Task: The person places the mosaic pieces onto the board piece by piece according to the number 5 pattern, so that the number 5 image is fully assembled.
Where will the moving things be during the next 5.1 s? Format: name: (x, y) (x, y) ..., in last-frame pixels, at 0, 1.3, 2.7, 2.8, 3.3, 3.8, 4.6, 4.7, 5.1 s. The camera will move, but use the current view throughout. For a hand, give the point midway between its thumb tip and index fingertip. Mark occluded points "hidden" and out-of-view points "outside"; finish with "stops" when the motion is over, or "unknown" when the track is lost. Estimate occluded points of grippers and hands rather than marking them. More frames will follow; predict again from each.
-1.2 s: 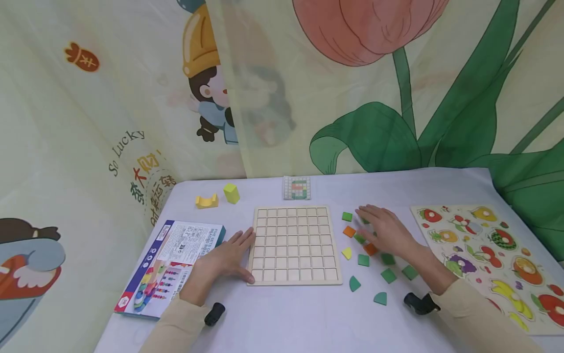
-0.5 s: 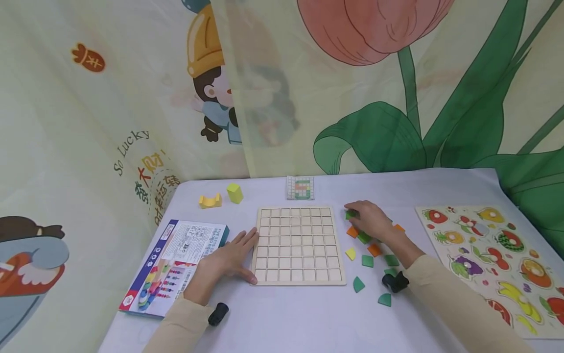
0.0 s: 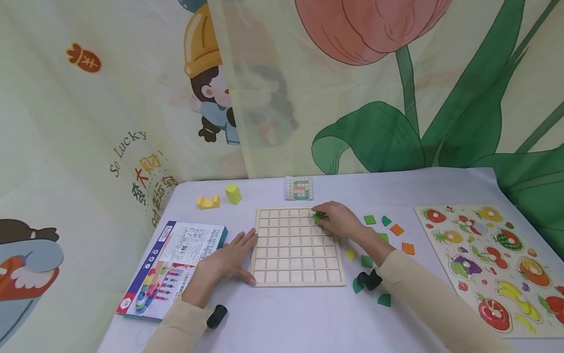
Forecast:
light green square tile: (370, 220) (369, 215) (304, 217) stops
right hand: (314, 217) (360, 217) (300, 218) (299, 219) (300, 221) (315, 217) (384, 217) (382, 219) (375, 238)

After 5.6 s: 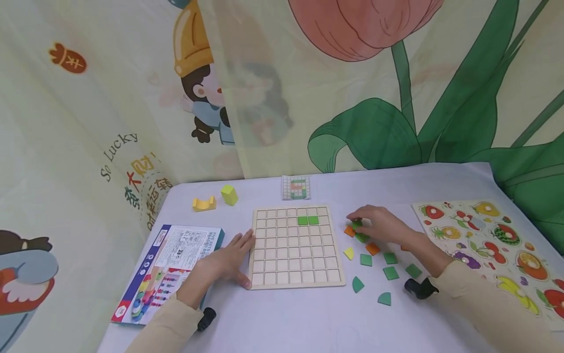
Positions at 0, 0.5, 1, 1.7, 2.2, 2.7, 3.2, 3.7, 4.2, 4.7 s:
light green square tile: (357, 223) (303, 218) (292, 220) stops
dark green quarter-circle tile: (384, 218) (384, 218) (384, 218) (384, 218) (384, 218) (377, 217) (370, 217) (310, 215) (282, 221) (283, 221)
right hand: (351, 226) (295, 220) (286, 222) (352, 213) (382, 216) (375, 217) (368, 216) (308, 213) (278, 221) (277, 223)

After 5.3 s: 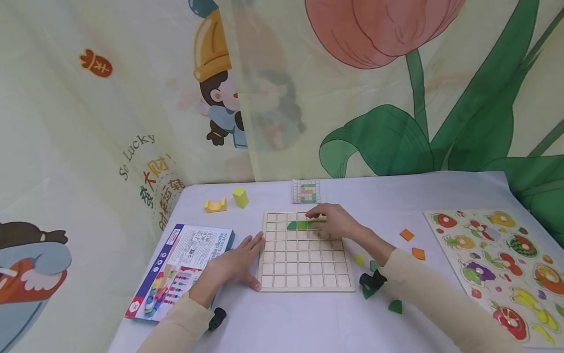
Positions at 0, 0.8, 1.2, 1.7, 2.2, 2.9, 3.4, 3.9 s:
orange square tile: (360, 236) (360, 236) (360, 236) (341, 230) (293, 234) stops
right hand: (308, 221) (357, 233) (356, 236) (336, 230) (289, 236) (287, 236) (294, 233) (363, 226)

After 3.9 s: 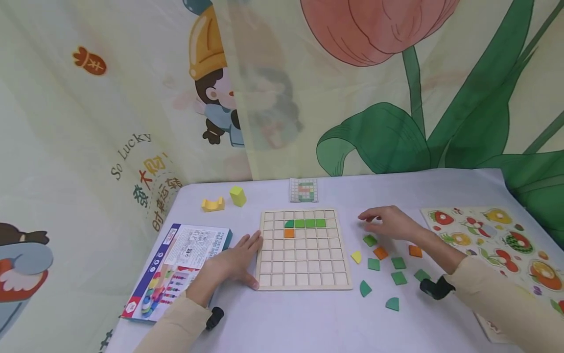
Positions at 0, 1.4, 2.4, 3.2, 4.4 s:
orange square tile: hidden (340, 225) (289, 243) stops
right hand: (361, 225) (336, 225) (285, 245) (307, 236) (377, 255)

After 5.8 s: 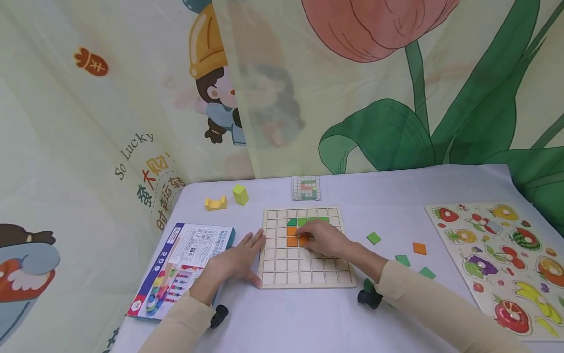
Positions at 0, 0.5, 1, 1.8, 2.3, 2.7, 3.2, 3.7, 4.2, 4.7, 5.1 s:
orange square tile: (420, 248) (420, 248) (420, 248) (420, 247) (420, 247) (384, 241) (322, 241) (314, 241) stops
right hand: (298, 243) (298, 243) (342, 235) (414, 249) (414, 247) (379, 242) (316, 243) (309, 242) (310, 242) (352, 241) (356, 253)

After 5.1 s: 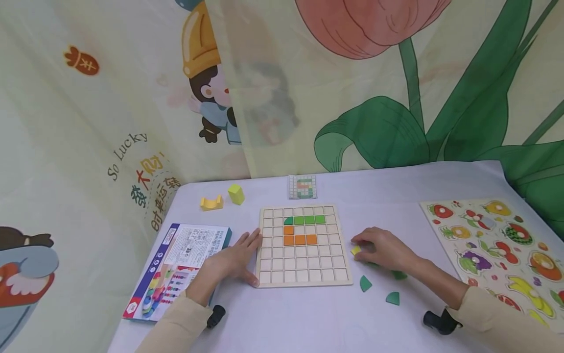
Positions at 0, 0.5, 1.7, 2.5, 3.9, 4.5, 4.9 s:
yellow quarter-circle tile: (356, 250) (358, 247) (321, 238) stops
dark green square tile: (398, 257) (398, 257) (398, 257) (398, 257) (398, 256) (367, 246) (330, 251)
right hand: (353, 251) (353, 249) (316, 240) (335, 229) (398, 257) (366, 245) (329, 250)

